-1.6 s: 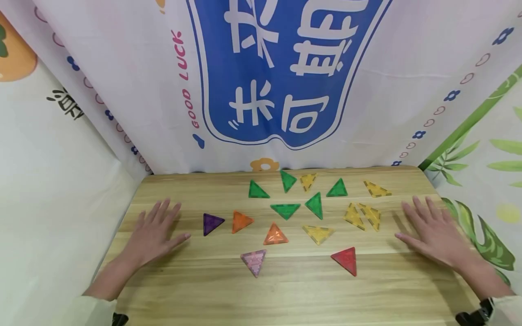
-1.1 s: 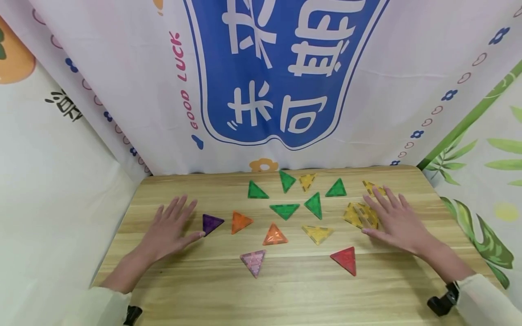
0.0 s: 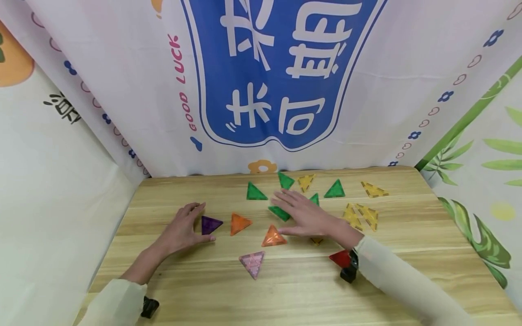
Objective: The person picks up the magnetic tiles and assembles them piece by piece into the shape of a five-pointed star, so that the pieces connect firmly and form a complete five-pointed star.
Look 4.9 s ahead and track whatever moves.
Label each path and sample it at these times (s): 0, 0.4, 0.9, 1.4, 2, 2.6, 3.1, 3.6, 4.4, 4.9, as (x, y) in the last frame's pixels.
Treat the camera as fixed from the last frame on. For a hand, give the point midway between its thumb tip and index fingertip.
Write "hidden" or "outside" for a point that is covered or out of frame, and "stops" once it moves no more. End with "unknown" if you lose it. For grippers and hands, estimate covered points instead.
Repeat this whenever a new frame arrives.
purple triangle tile: (209, 225) (209, 225) (209, 224) (211, 224) (215, 228) (225, 228) (229, 227) (230, 227) stops
orange triangle tile: (273, 238) (273, 238) (273, 238) (273, 238) (273, 238) (273, 238) (273, 238) (273, 238) (269, 234) (256, 226)
left hand: (203, 220) (204, 224) (205, 225) (206, 226) (209, 227) (220, 226) (223, 225) (231, 226) stops
right hand: (268, 215) (245, 220) (232, 221) (229, 223) (228, 225) (234, 222) (235, 223) (247, 228) (261, 232) (249, 226)

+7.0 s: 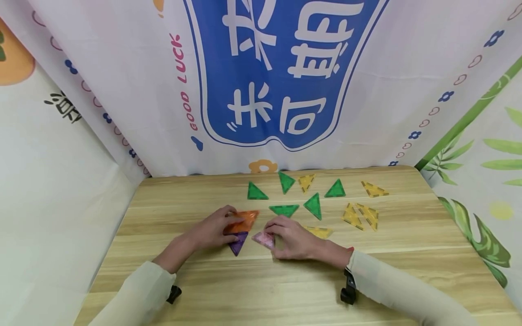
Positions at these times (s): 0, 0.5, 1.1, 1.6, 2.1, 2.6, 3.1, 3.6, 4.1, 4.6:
pink triangle tile: (265, 239) (262, 221) (254, 218) stops
red triangle tile: (351, 249) (351, 249) (351, 249) (351, 249) (351, 249) (344, 256) (345, 259) (317, 255) (281, 242) (260, 240)
right hand: (261, 241) (258, 226) (248, 223) (257, 223) (294, 232) (331, 255) (337, 265) (310, 260) (271, 248) (249, 245)

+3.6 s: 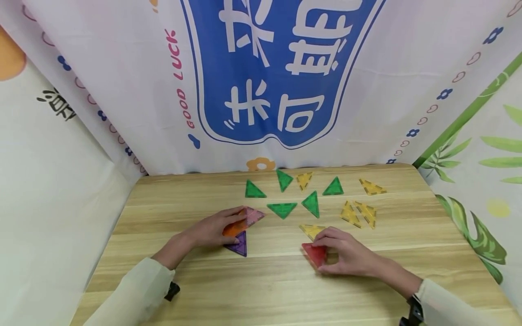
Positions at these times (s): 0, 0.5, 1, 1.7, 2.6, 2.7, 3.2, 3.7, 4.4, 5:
purple triangle tile: (240, 246) (239, 246) (239, 246) (235, 245) (195, 242) (191, 241) stops
orange triangle tile: (232, 231) (231, 230) (231, 230) (227, 230) (187, 227) (184, 226) (180, 225) stops
orange triangle tile: (241, 224) (241, 223) (241, 223) (238, 220) (200, 218) (197, 217) (193, 217) (193, 215) stops
pink triangle tile: (253, 216) (252, 215) (252, 215) (249, 216) (211, 213) (209, 212) stops
red triangle tile: (315, 254) (279, 242) (258, 239) (248, 241) (209, 237) (205, 236) stops
left hand: (237, 228) (235, 228) (236, 227) (231, 226) (193, 223) (190, 223) (189, 220) (214, 208) (236, 193) (245, 189)
right hand: (308, 258) (268, 247) (247, 243) (245, 231) (209, 226) (205, 226) (204, 226) (240, 221) (275, 212) (275, 213)

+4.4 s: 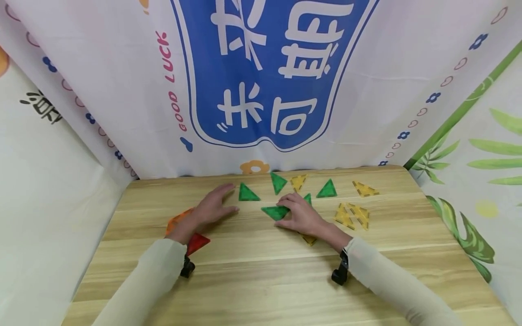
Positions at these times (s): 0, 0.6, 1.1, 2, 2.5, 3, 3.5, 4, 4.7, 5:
green triangle tile: (247, 194) (247, 194) (244, 198) (235, 217) (233, 219) (236, 218) stops
green triangle tile: (276, 212) (275, 213) (272, 214) (256, 217) (250, 220) stops
left hand: (230, 196) (239, 192) (236, 195) (227, 211) (227, 215) (229, 215) (232, 212) (258, 220) (299, 232) (304, 236)
right hand: (269, 215) (269, 216) (268, 216) (251, 216) (246, 218) (242, 218) (254, 217) (289, 216) (334, 218) (339, 217)

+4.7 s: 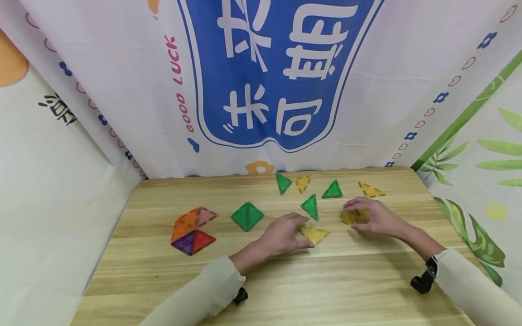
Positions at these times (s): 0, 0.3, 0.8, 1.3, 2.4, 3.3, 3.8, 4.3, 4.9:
yellow triangle tile: (315, 235) (315, 235) (316, 235) (314, 239) (312, 246) (329, 268) (336, 276) stops
yellow triangle tile: (348, 217) (348, 217) (346, 219) (343, 221) (347, 229) (360, 257) (355, 267) (348, 273) (350, 273)
left hand: (304, 232) (309, 236) (308, 238) (305, 238) (304, 244) (321, 261) (327, 270) (328, 270) (316, 235)
right hand: (339, 219) (344, 218) (340, 218) (334, 222) (335, 228) (352, 249) (351, 262) (346, 268) (357, 234)

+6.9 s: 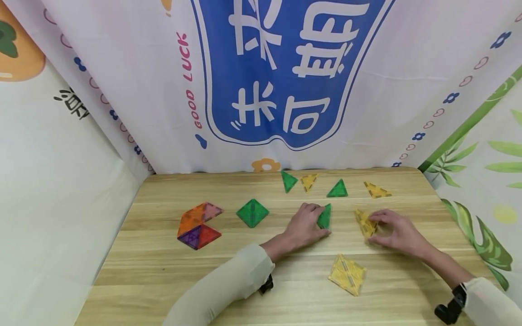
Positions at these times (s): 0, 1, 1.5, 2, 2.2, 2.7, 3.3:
green triangle tile: (325, 217) (337, 230) stops
green triangle tile: (289, 181) (289, 181) (289, 181) (289, 181) (289, 181) (290, 182) (290, 192)
yellow triangle tile: (366, 224) (354, 234) stops
left hand: (320, 219) (332, 235) (331, 234) (302, 204) (291, 192) (287, 189) (285, 196)
right hand: (359, 231) (344, 239) (344, 236) (361, 209) (366, 201) (366, 195) (366, 196)

